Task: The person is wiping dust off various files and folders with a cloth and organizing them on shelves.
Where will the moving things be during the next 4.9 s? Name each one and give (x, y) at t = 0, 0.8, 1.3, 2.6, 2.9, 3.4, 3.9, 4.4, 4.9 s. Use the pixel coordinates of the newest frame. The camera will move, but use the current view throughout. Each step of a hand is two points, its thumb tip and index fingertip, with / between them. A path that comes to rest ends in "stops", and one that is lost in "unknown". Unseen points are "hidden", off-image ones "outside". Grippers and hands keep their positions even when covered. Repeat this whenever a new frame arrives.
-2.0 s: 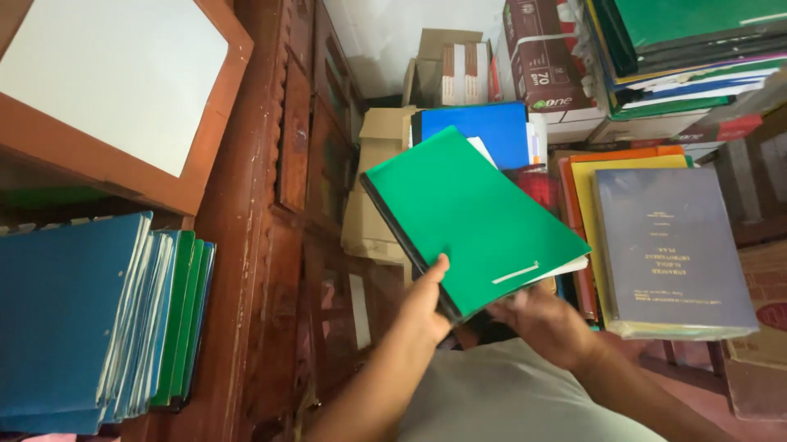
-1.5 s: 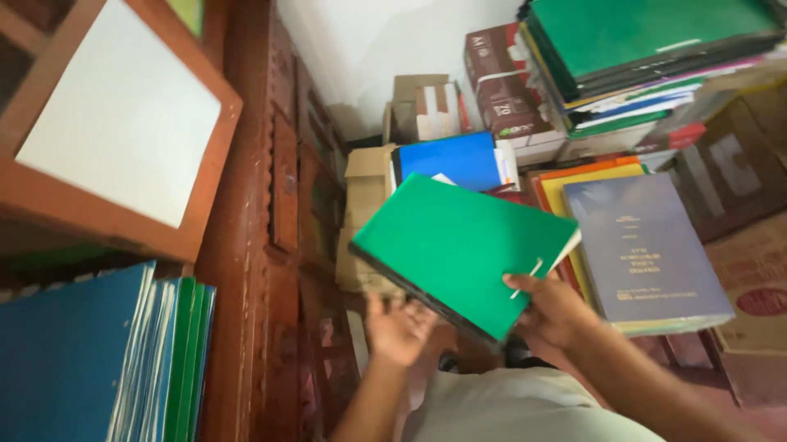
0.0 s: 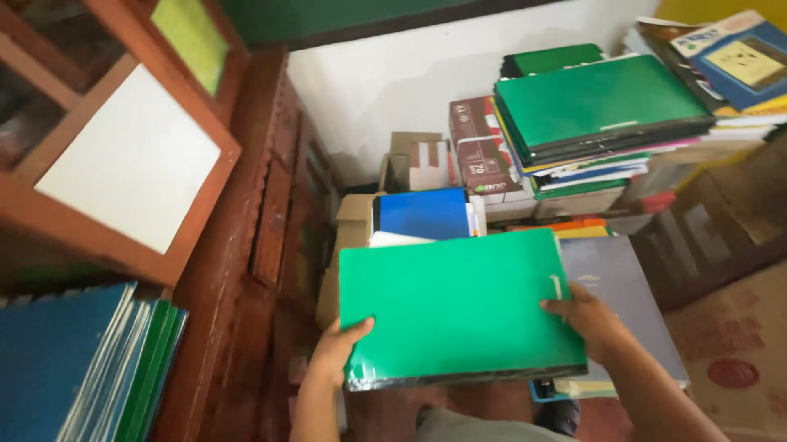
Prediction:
green folder with black spine: (457, 309) (611, 254) (611, 196) (574, 128) (581, 119) (573, 99) (573, 99) (573, 99) hidden
left hand: (369, 324)/(367, 316) (575, 255)/(554, 254) (578, 192)/(552, 198) (529, 123)/(507, 131) (528, 115)/(504, 120) (521, 132)/(513, 144) (501, 263)/(489, 256) (446, 300)/(436, 298) (393, 330)/(375, 310)
right hand: (550, 307)/(545, 293) outside/(751, 207) outside (679, 112)/(672, 139) (685, 102)/(674, 131) (699, 136)/(689, 138) (612, 244)/(601, 246) (562, 269)/(553, 270) (481, 297)/(475, 288)

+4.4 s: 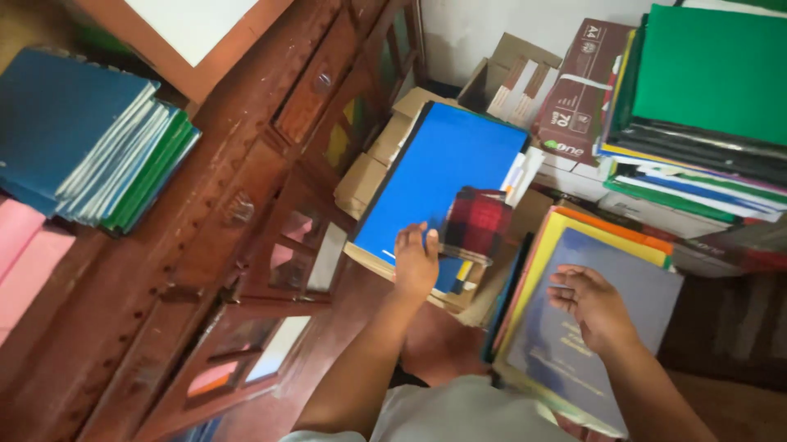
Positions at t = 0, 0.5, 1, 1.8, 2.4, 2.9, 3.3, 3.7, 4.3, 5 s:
red and black plaid cloth: (476, 226) (476, 226) (466, 220) (442, 237) (477, 147) (467, 128) (462, 139) (409, 182) (401, 209) (433, 144)
left hand: (433, 233)/(427, 226) (373, 229)/(369, 203) (388, 254)/(385, 223) (390, 219)/(387, 185) (398, 250)/(388, 193) (393, 223)/(389, 195) (405, 248)/(391, 184) (361, 205)/(359, 179) (387, 211)/(354, 180) (407, 226)/(384, 186)
right hand: (567, 273)/(559, 268) (467, 250)/(469, 238) (416, 238)/(429, 211) (406, 236)/(414, 208) (439, 129)/(460, 107) (432, 103)/(447, 85) (425, 116)/(445, 98) (368, 182)/(369, 156) (368, 212)/(363, 192) (396, 134)/(398, 113)

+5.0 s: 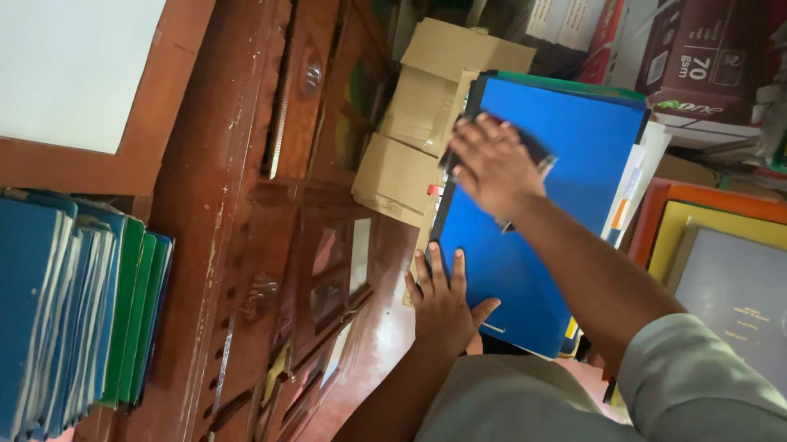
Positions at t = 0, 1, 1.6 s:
red and black plaid cloth: (502, 162) (581, 262) (573, 309)
bright blue folder with black spine: (539, 215) (539, 215) (521, 251)
left hand: (501, 299)/(457, 250) (464, 284)/(427, 251) (468, 315)/(455, 302)
right hand: (456, 169)/(451, 135) (542, 258)/(565, 222) (537, 312)/(555, 276)

